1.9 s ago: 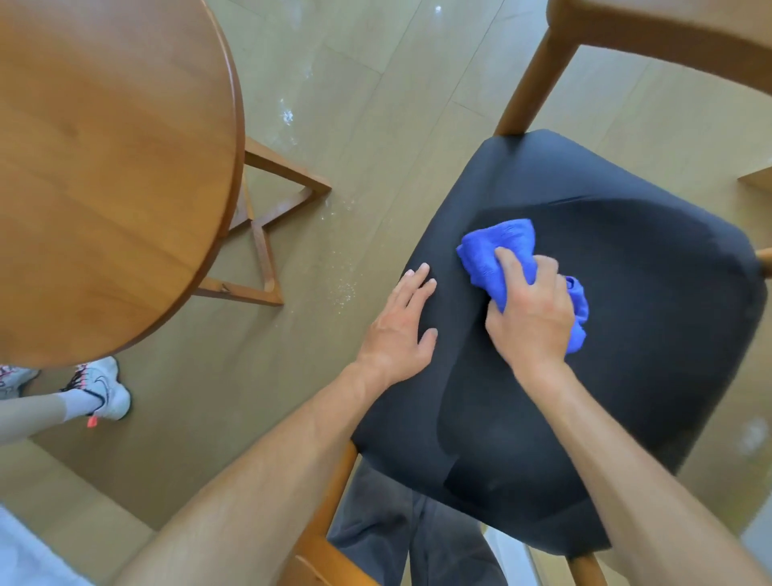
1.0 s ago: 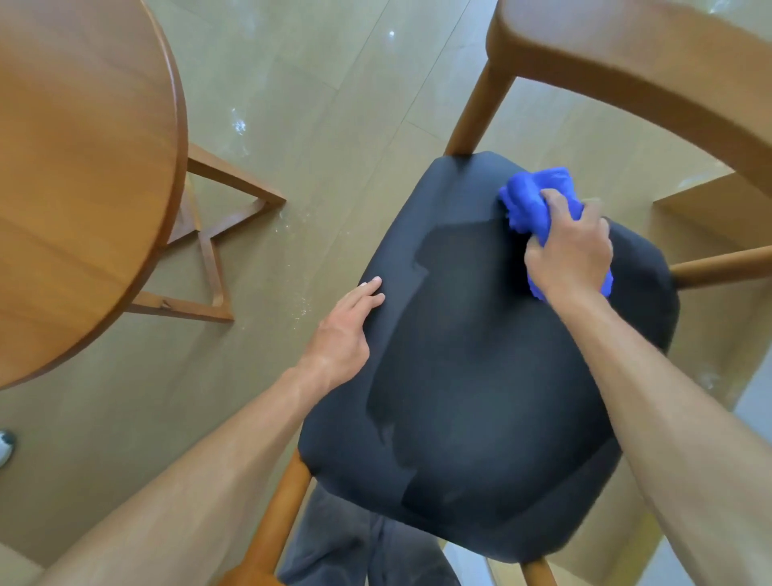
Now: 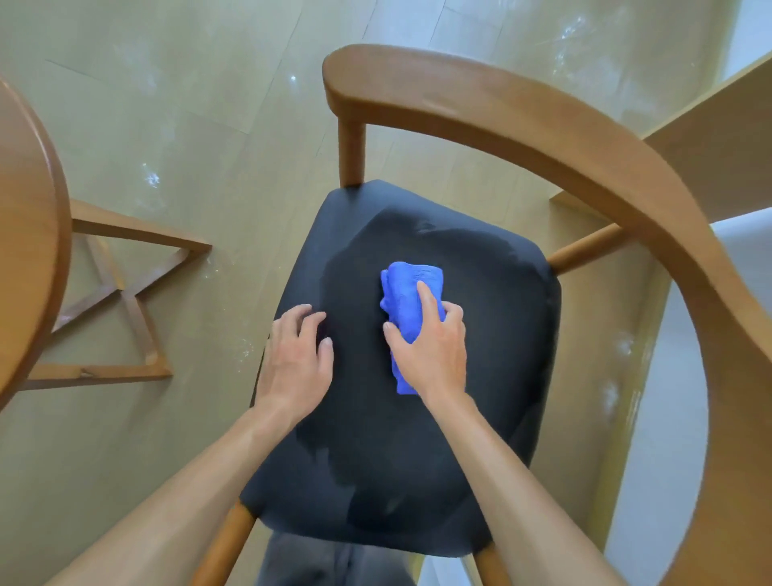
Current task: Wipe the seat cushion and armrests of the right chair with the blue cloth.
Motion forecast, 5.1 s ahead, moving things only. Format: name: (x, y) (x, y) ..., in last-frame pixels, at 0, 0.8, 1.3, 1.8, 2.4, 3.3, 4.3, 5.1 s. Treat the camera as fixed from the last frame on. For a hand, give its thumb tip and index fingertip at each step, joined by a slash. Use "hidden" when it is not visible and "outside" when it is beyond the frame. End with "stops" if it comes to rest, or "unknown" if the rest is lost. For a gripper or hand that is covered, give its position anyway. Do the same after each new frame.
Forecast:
blue cloth: (411, 318) (404, 256) (510, 268) (304, 251) (494, 318) (340, 284) (388, 315) (423, 339)
left hand: (323, 335)/(320, 312) (421, 270)/(419, 225) (520, 279)/(533, 254) (315, 242)/(308, 215) (520, 340)/(519, 302) (350, 305)/(348, 264) (379, 342)/(393, 309) (437, 384)/(436, 343)
right hand: (395, 318)/(424, 277) (470, 364)/(496, 334) (471, 363)/(500, 333) (472, 363)/(500, 333) (498, 387)/(518, 354) (483, 390)/(512, 360) (472, 420)/(511, 394) (488, 436)/(518, 406)

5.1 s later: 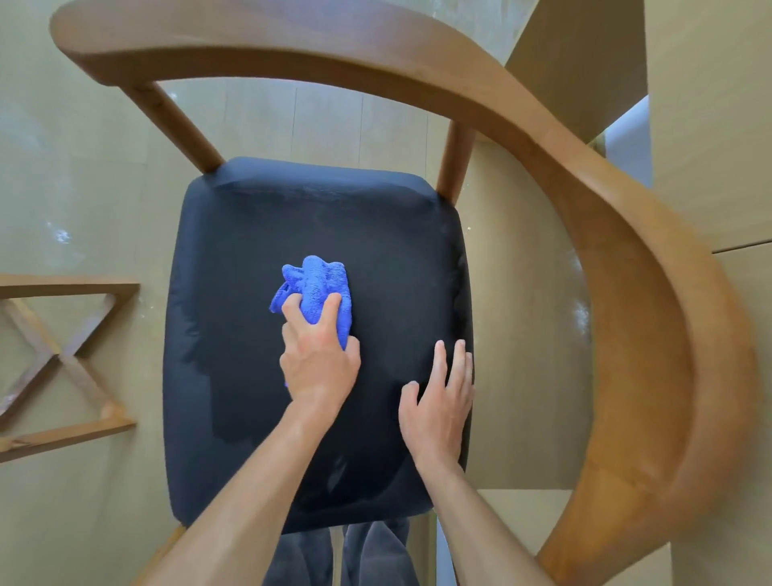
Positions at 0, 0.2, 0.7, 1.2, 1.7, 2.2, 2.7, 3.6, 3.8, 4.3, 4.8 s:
blue cloth: (315, 300) (403, 301) (401, 319) (296, 411) (280, 455) (447, 249) (406, 389) (263, 400) (274, 411) (180, 457) (311, 503)
left hand: (343, 341)/(333, 301) (439, 325)/(420, 292) (248, 342)/(243, 296) (227, 341)/(242, 299) (230, 342)/(245, 297) (228, 346)/(243, 302) (226, 341)/(243, 296) (173, 377)/(209, 331) (173, 393)/(205, 347) (163, 381)/(209, 345) (171, 390)/(208, 345)
right hand: (417, 380)/(442, 342) (447, 354)/(453, 335) (379, 325)/(408, 280) (301, 442)/(269, 410) (303, 466)/(262, 450) (453, 275)/(450, 232) (398, 421)/(410, 376) (260, 465)/(259, 418) (264, 447)/(273, 392) (224, 482)/(188, 464) (343, 512)/(316, 527)

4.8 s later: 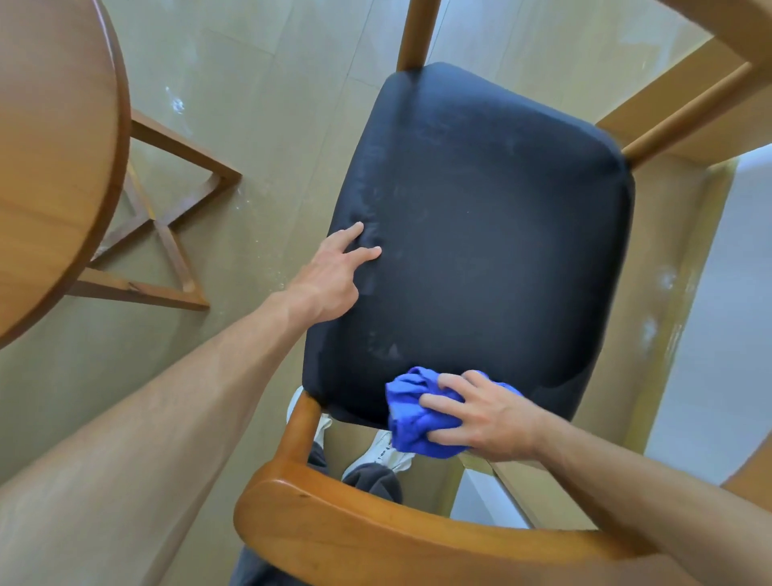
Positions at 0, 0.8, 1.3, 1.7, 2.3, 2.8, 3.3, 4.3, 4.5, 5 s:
blue cloth: (434, 411) (336, 358) (535, 265) (515, 230) (412, 196) (593, 220) (394, 164) (559, 128) (470, 85) (557, 155)
left hand: (337, 271)/(374, 240) (346, 228)/(368, 209) (375, 258)/(379, 217) (405, 322)/(406, 277) (413, 316)/(406, 276) (409, 319)/(405, 279) (412, 312)/(405, 277) (427, 237)/(427, 189) (427, 238)/(427, 187) (431, 236)/(422, 192)
right hand: (464, 426)/(441, 432) (347, 380)/(328, 375) (527, 285)/(534, 255) (492, 237)/(511, 219) (432, 223)/(418, 205) (581, 232)/(593, 221) (404, 194)/(393, 176) (543, 138)/(561, 118) (458, 111)/(467, 84) (568, 179)/(563, 158)

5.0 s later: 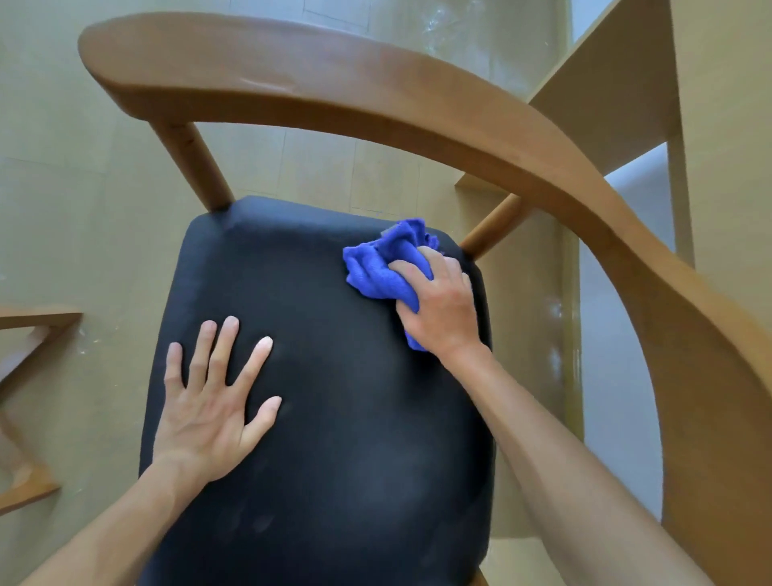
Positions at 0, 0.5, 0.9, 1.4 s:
blue cloth: (393, 272) (359, 367) (414, 430) (481, 516)
left hand: (277, 392)/(261, 338) (273, 394)/(259, 335) (273, 395)/(259, 336) (270, 420)/(261, 352)
right hand: (410, 295)/(400, 273) (355, 406)/(351, 378) (439, 457)/(425, 435) (471, 509)/(505, 501)

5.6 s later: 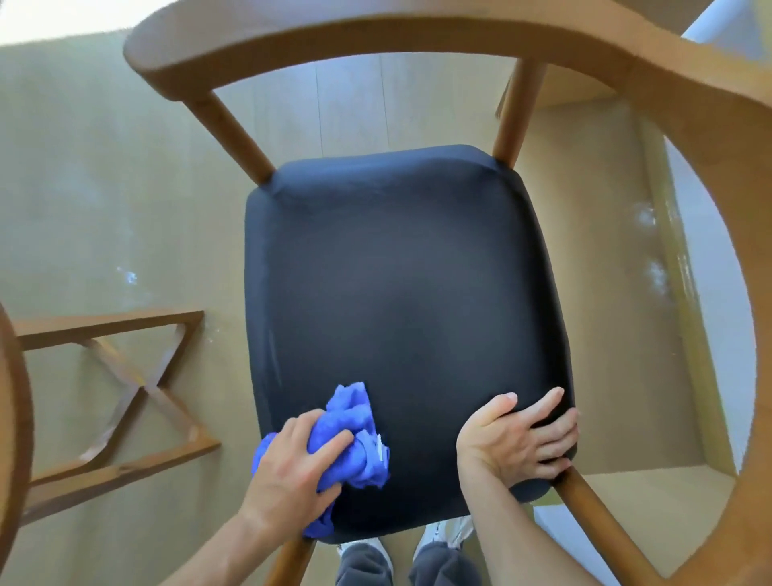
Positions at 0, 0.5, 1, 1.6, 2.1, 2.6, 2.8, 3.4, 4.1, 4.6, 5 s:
blue cloth: (330, 452) (284, 346) (298, 436) (298, 503) hidden hidden hidden hidden hidden hidden hidden
left hand: (325, 467)/(342, 440) (286, 358)/(283, 324) (296, 457)/(293, 417) (314, 520)/(316, 425) unknown

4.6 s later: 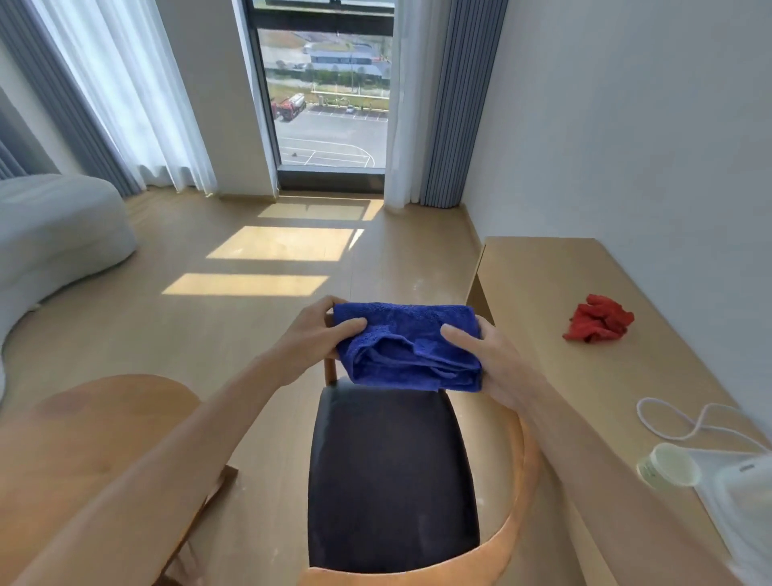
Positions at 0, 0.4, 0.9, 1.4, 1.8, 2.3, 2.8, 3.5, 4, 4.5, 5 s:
blue cloth: (407, 347) (404, 450) (368, 541) (351, 585) (347, 582) (418, 578) (410, 581) (489, 546) (501, 529) (526, 469) (520, 448)
left hand: (363, 320)/(358, 313) (363, 452)/(366, 429) (303, 530)/(325, 516) outside/(365, 557) outside/(355, 565) outside/(420, 560) outside/(412, 563) outside/(487, 536) (529, 563)/(497, 520) (515, 447)/(509, 446) (515, 425)/(525, 439)
right hand: (439, 329)/(438, 323) (436, 454)/(439, 430) outside/(394, 577) outside outside/(463, 565) (484, 585)/(476, 561) (496, 525)/(520, 509) (516, 488)/(524, 488) (527, 442)/(539, 424) (537, 473)/(546, 464) (505, 454)/(538, 444)

